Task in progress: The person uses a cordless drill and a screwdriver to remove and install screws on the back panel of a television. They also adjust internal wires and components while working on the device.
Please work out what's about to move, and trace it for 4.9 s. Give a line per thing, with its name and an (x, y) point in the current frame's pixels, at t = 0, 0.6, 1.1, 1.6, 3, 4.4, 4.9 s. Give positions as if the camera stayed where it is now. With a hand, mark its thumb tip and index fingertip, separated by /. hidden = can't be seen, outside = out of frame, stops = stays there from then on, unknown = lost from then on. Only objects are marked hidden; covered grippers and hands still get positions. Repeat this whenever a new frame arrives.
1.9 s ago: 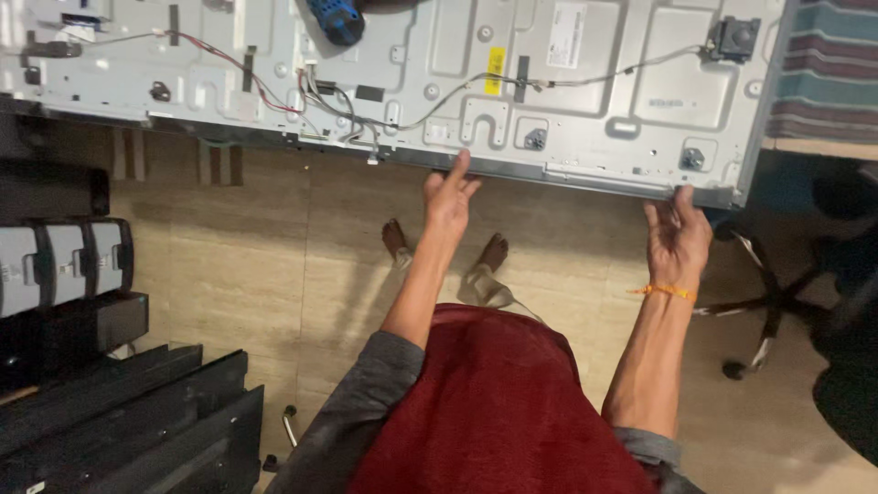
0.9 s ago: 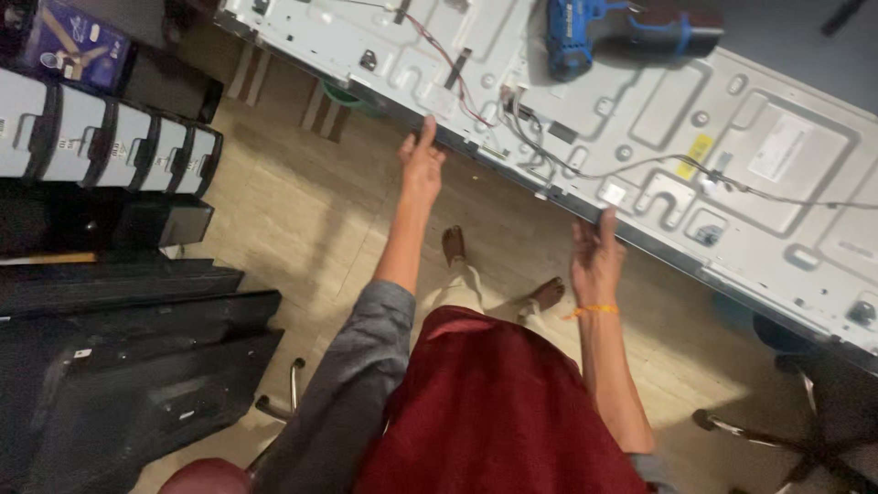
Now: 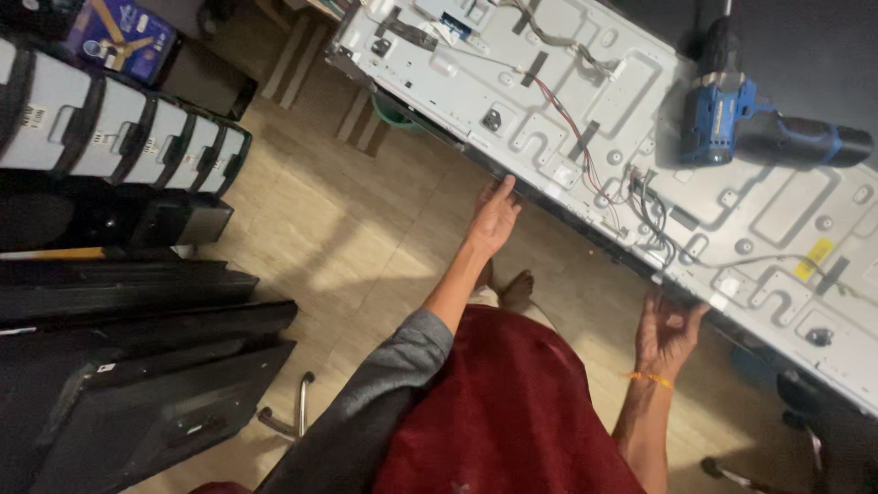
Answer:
long black bezel strip: (638, 266) (532, 292) (483, 160) (65, 82) (157, 167) stops
left hand: (509, 183)/(508, 176) (417, 240)/(426, 231) (337, 236)/(352, 234) (181, 242)/(197, 239) (209, 206)/(227, 211) (518, 71)/(519, 58) (535, 40)/(535, 34)
right hand: (704, 307)/(704, 294) (652, 341)/(646, 331) (490, 109)/(500, 102) (57, 131)/(65, 121) (236, 169)/(238, 165) (608, 193)/(596, 170) (613, 109)/(627, 102)

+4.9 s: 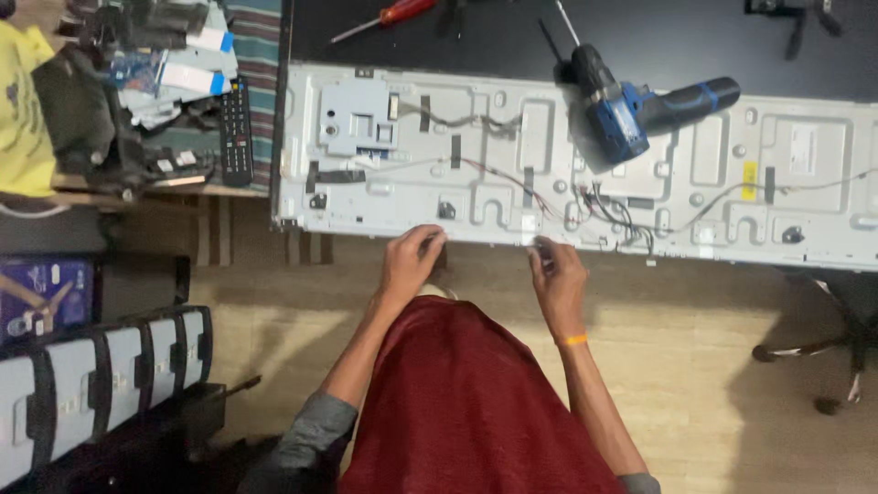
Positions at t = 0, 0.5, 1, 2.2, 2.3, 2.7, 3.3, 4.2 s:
red-handled screwdriver: (384, 16) (397, 47) (382, 56) (409, 133) (415, 145) (441, 183) (441, 230) (464, 238)
small black magnet: hidden hidden hidden (364, 99) (373, 114) (420, 176) (457, 271) hidden
left hand: (442, 234)/(439, 225) (370, 11)/(362, 6) (375, 24)/(363, 12) (382, 90)/(378, 84) (392, 104)/(388, 98) (441, 163)/(435, 163) (476, 252)/(472, 252) (495, 274)/(488, 272)
right hand: (531, 250)/(539, 239) (517, 234)/(522, 234) (523, 231)/(529, 224) (510, 240)/(512, 224) (511, 240)/(514, 226) (517, 244)/(521, 228) (526, 246)/(525, 242) (527, 251)/(527, 242)

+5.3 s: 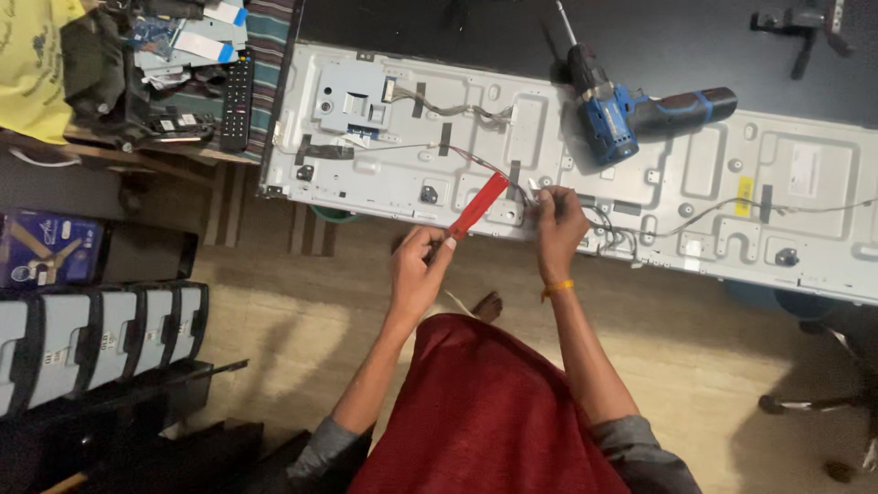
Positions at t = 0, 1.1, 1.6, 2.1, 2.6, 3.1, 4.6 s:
red-handled screwdriver: (458, 229) (461, 232) (429, 239) (432, 239) (433, 243) (437, 238) (422, 243)
small piece of white tape: (538, 188) (502, 230) (504, 212) (496, 226) (524, 268) (550, 307) hidden
left hand: (453, 243)/(446, 245) (454, 244)/(451, 249) (425, 251)/(423, 258) (429, 250)/(427, 257) (428, 254)/(427, 261) (432, 250)/(432, 258) (417, 253)/(418, 256)
right hand: (547, 193)/(545, 194) (526, 242)/(526, 231) (505, 224)/(503, 216) (492, 225)/(506, 205) (546, 194)/(545, 199) (559, 307)/(548, 291) (569, 310)/(569, 312)

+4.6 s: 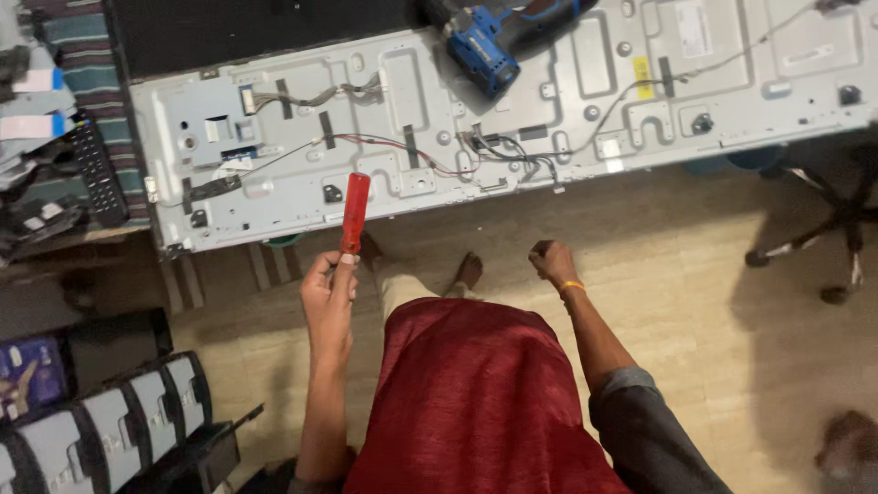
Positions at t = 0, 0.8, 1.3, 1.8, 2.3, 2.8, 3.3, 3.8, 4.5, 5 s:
red-handled screwdriver: (351, 244) (257, 334) (426, 267) (397, 198) (213, 251) (127, 231) (119, 240) (114, 244) (103, 245) (103, 237)
small black magnet: hidden hidden (404, 286) (262, 309) (215, 285) (194, 237) (202, 235) (196, 236) stops
left hand: (349, 256)/(353, 258) (263, 346)/(273, 344) (420, 280)/(416, 274) (266, 292)/(278, 291) (220, 274)/(227, 271) (213, 236)/(212, 222) (217, 232)/(216, 223) (211, 236)/(209, 226) stops
right hand: (531, 254)/(532, 256) (350, 309)/(340, 303) (438, 255)/(466, 188) (399, 184)/(440, 135) (227, 248)/(229, 214) (135, 235)/(98, 196) (121, 242)/(93, 209) (111, 246)/(97, 219) (102, 249)/(91, 226) (100, 242)/(100, 220)

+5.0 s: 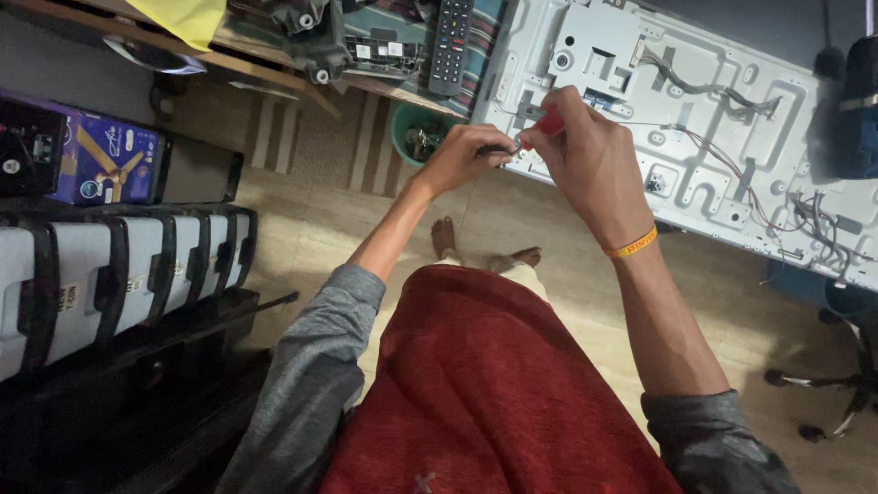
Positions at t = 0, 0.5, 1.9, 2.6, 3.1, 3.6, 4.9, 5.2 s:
red-handled screwdriver: (535, 133) (522, 139) (520, 141) (521, 145) (530, 148) (525, 146) (611, 151) (682, 187)
left hand: (505, 160)/(513, 148) (507, 155)/(522, 140) (505, 162)/(518, 153) (518, 168)/(526, 147) (519, 162)/(529, 149) (522, 162)/(515, 147) (513, 142)/(514, 147) (516, 170)/(516, 161)
right hand: (523, 135)/(553, 116) (538, 146)/(513, 141) (518, 151)/(505, 133) (535, 156)/(502, 155) (522, 156)/(524, 131) (519, 151)/(545, 136) (612, 162)/(655, 124) (683, 197)/(733, 171)

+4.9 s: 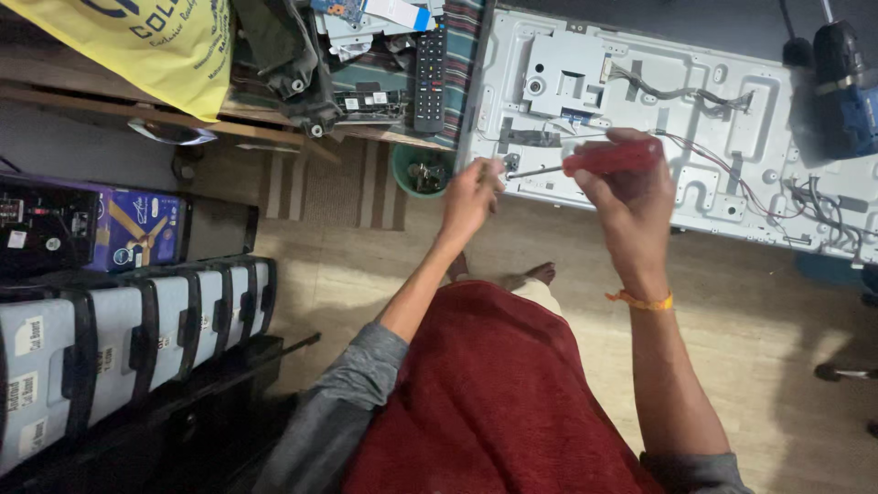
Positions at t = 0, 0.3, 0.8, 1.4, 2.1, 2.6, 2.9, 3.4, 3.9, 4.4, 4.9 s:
red-handled screwdriver: (576, 165) (653, 188) (694, 206) (677, 199) (656, 192) (648, 188) (652, 191) (655, 188) (643, 185) (650, 182) (657, 183)
small black magnet: hidden hidden (482, 186) (499, 190) (520, 195) hidden hidden hidden (604, 186) hidden hidden
left hand: (493, 165)/(495, 169) (500, 190)/(498, 182) (501, 184)/(498, 179) (511, 176)/(542, 162) (523, 166)/(532, 187) (627, 199)/(637, 190) (628, 207)/(626, 189) (624, 203)/(633, 195) stops
right hand: (578, 174)/(611, 134) (655, 197)/(698, 166) (695, 208)/(781, 194) (672, 196)/(748, 180) (656, 179)/(693, 194) (677, 182)/(648, 172) (667, 190)/(667, 179) (659, 191)/(661, 186) (655, 181)/(672, 175) (642, 187)/(655, 189) (661, 189)/(651, 154)

